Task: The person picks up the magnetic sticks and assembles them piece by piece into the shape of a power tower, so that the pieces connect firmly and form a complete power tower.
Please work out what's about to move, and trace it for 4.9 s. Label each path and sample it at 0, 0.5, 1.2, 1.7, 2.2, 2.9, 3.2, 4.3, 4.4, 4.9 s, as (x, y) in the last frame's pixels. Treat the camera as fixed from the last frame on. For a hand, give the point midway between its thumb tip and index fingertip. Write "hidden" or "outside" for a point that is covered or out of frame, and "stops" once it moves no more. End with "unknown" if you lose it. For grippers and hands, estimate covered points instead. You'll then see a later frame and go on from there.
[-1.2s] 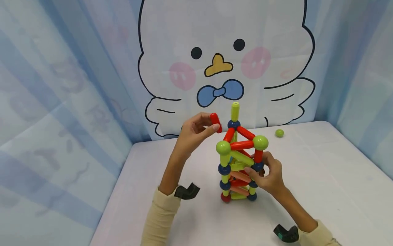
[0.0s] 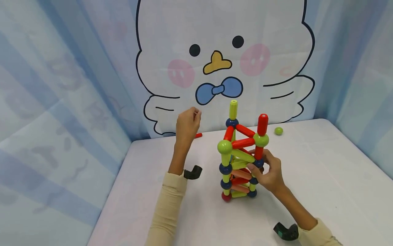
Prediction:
short red magnetic stick: (198, 135) (200, 135) (200, 141) (215, 126) (230, 133) (229, 134) (225, 132) stops
green magnetic ball: (279, 131) (279, 131) (279, 131) (279, 131) (279, 131) (279, 131) (279, 131) (271, 132) (268, 127) (251, 92)
left hand: (203, 114) (201, 136) (201, 140) (217, 126) (231, 135) (233, 145) (238, 143) (231, 142) (231, 143) (230, 139)
right hand: (250, 157) (253, 157) (254, 156) (253, 157) (256, 156) (271, 140) (278, 130) (269, 129) (266, 125) (251, 93)

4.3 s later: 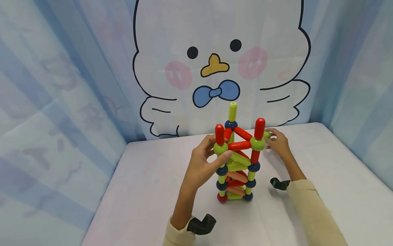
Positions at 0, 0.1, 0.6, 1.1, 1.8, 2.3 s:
green magnetic ball: (267, 135) (265, 131) (248, 96) (234, 99) (231, 110) (230, 113)
left hand: (228, 145) (228, 146) (227, 142) (223, 139) (225, 135) (226, 133)
right hand: (265, 132) (262, 128) (248, 96) (237, 99) (232, 118) (260, 117)

